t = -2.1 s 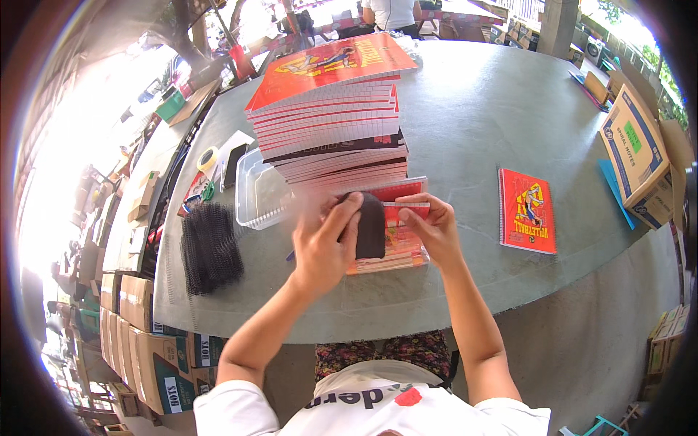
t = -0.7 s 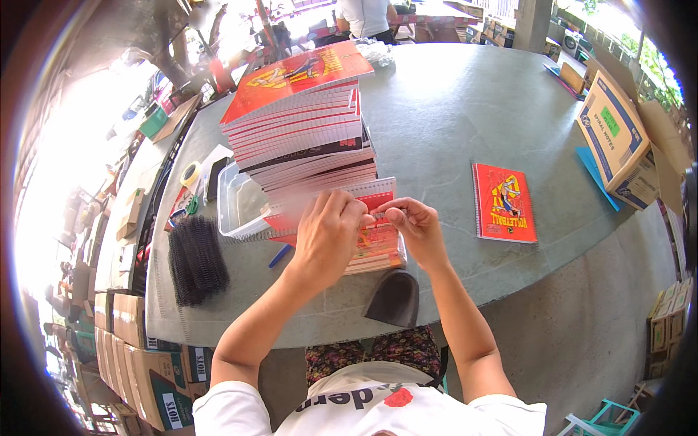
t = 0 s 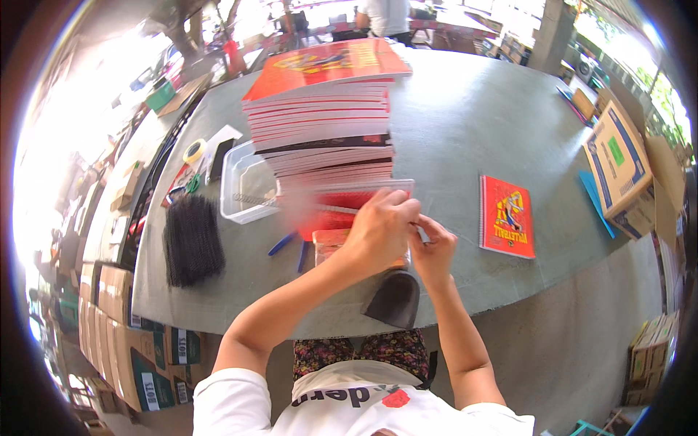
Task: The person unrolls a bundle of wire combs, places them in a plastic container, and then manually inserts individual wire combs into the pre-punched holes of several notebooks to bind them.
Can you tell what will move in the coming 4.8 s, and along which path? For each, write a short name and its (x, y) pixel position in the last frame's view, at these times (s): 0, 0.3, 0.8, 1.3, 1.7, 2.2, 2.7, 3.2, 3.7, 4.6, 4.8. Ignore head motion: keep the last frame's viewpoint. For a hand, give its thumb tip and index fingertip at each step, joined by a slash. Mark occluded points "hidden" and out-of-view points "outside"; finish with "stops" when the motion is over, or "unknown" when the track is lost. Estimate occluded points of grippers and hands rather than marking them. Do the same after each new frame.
blue-handled wire cutters: (294, 244) (294, 244) (294, 243) (268, 241) (260, 247) (251, 269) (211, 192) (243, 269) stops
red volleyball notebook: (333, 217) (321, 226) (368, 228) (360, 220) (366, 220) (367, 219) (332, 230) (577, 218) (563, 227) stops
red volleyball notebook: (344, 195) (344, 195) (344, 195) (344, 195) (344, 195) (344, 195) (344, 195) (344, 195) (344, 195) (361, 220) (359, 219)
black spiral wire coil: (336, 208) (326, 217) (304, 225) (295, 212) (360, 211) (363, 210) (331, 221) (475, 226) (549, 227) stops
black spiral wire coil: hidden hidden hidden hidden hidden hidden hidden hidden hidden (302, 244) (285, 233)
left hand: (409, 222)/(407, 218) (408, 246)/(412, 233) (293, 262)/(284, 240) (292, 254)/(295, 243) (289, 245)/(282, 239) (292, 261)/(289, 267) (244, 187)/(235, 192) (263, 260)/(244, 252) (151, 295)/(149, 298) (311, 259)/(303, 222) (293, 237)/(290, 225)
right hand: (412, 228)/(410, 215) (425, 220)/(422, 210) (299, 236)/(292, 212) (304, 213)/(286, 206) (305, 214)/(300, 205) (307, 214)/(304, 205) (385, 227)/(375, 214) (575, 214)/(576, 207) (378, 206)/(368, 182) (311, 229)/(319, 213) (310, 231)/(318, 217)

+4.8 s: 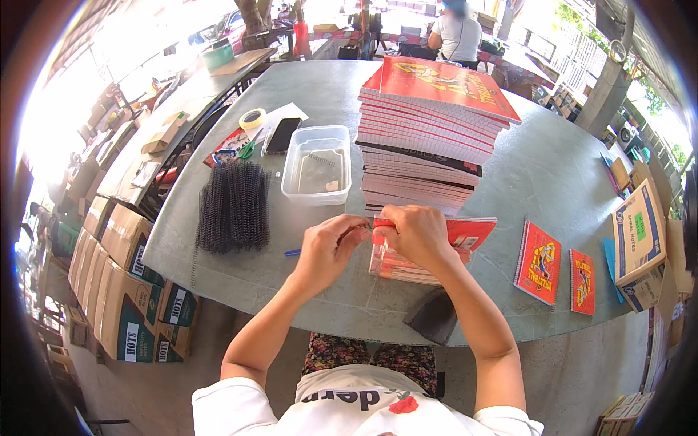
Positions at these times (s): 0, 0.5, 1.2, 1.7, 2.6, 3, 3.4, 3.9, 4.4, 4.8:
black rubber pad: (432, 316) (432, 316) (432, 316) (434, 324) (376, 271) (395, 226) (401, 228) (421, 225) (447, 215) (418, 315)
red volleyball notebook: (448, 234) (446, 236) (439, 231) (444, 234) (433, 237) (441, 229) (456, 227) (474, 233) (493, 230) (454, 228)
black spiral wire coil: (354, 229) (301, 263) (338, 212) (333, 220) (367, 225) (410, 220) (420, 223) (439, 228) (454, 219) (388, 215)
left hand: (363, 234)/(361, 223) (369, 225)/(369, 215) (349, 219)/(346, 209) (434, 316)/(438, 289) (366, 257)/(381, 246) (363, 203)/(368, 189) (396, 248)/(408, 234) (416, 229)/(427, 217) (428, 194)/(441, 177) (419, 299)/(433, 286)
right hand: (376, 233)/(385, 221) (376, 227)/(386, 220) (370, 212)/(379, 212) (371, 220)/(376, 203) (407, 230)/(407, 221) (452, 237)/(453, 230) (452, 222)/(452, 219) (452, 232)/(448, 229) (477, 224)/(450, 224) (448, 231)/(443, 220)

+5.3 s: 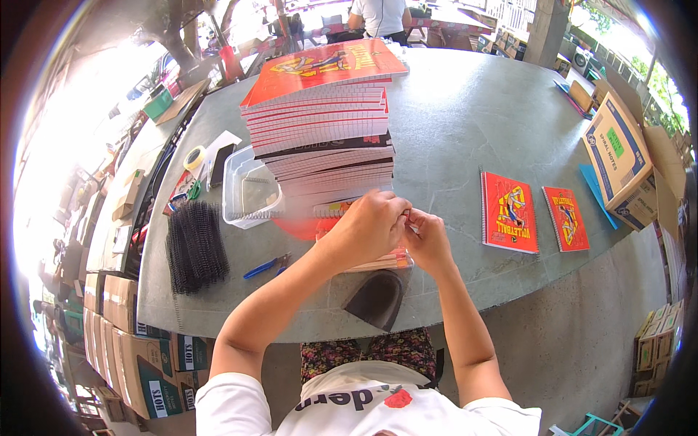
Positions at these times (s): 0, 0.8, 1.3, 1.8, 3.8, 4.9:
blue-handled wire cutters: (270, 265) (287, 272) (270, 245) (264, 247) (265, 183) (280, 290)
red volleyball notebook: (322, 223) (335, 221) (316, 228) (317, 232) (508, 215) (586, 200)
black spiral wire coil: (316, 214) (331, 204) (285, 214) (326, 215) (528, 226) (610, 198)
left hand: (399, 222)/(405, 210) (283, 293)/(279, 269) (278, 251)/(283, 245) (280, 242)/(283, 254) (277, 180)/(272, 184) (283, 291)/(275, 282)
right hand: (398, 226)/(393, 220) (301, 218)/(292, 199) (289, 218)/(270, 214) (285, 226)/(264, 228) (540, 222)/(537, 217) (602, 188)/(598, 176)

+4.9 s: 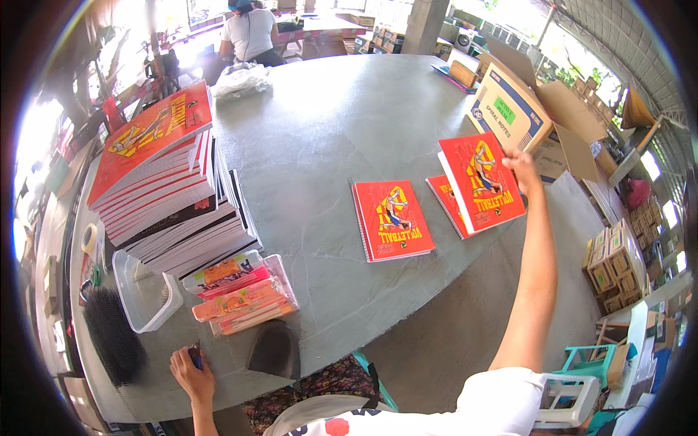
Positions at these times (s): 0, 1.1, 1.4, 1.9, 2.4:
blue-handled wire cutters: (196, 355) (197, 352) (200, 350) (187, 353) (178, 349)
red volleyball notebook: (482, 181) (449, 205) (457, 205) stops
red volleyball notebook: (393, 220) (393, 220) (393, 218) (371, 222) (371, 222)
black spiral wire coil: (509, 174) (428, 203) (431, 195) (431, 195) hidden
right hand: (500, 162)/(493, 151) (469, 200)/(474, 197) (401, 201)/(415, 194) (430, 198)/(445, 194) (252, 108)/(255, 63)

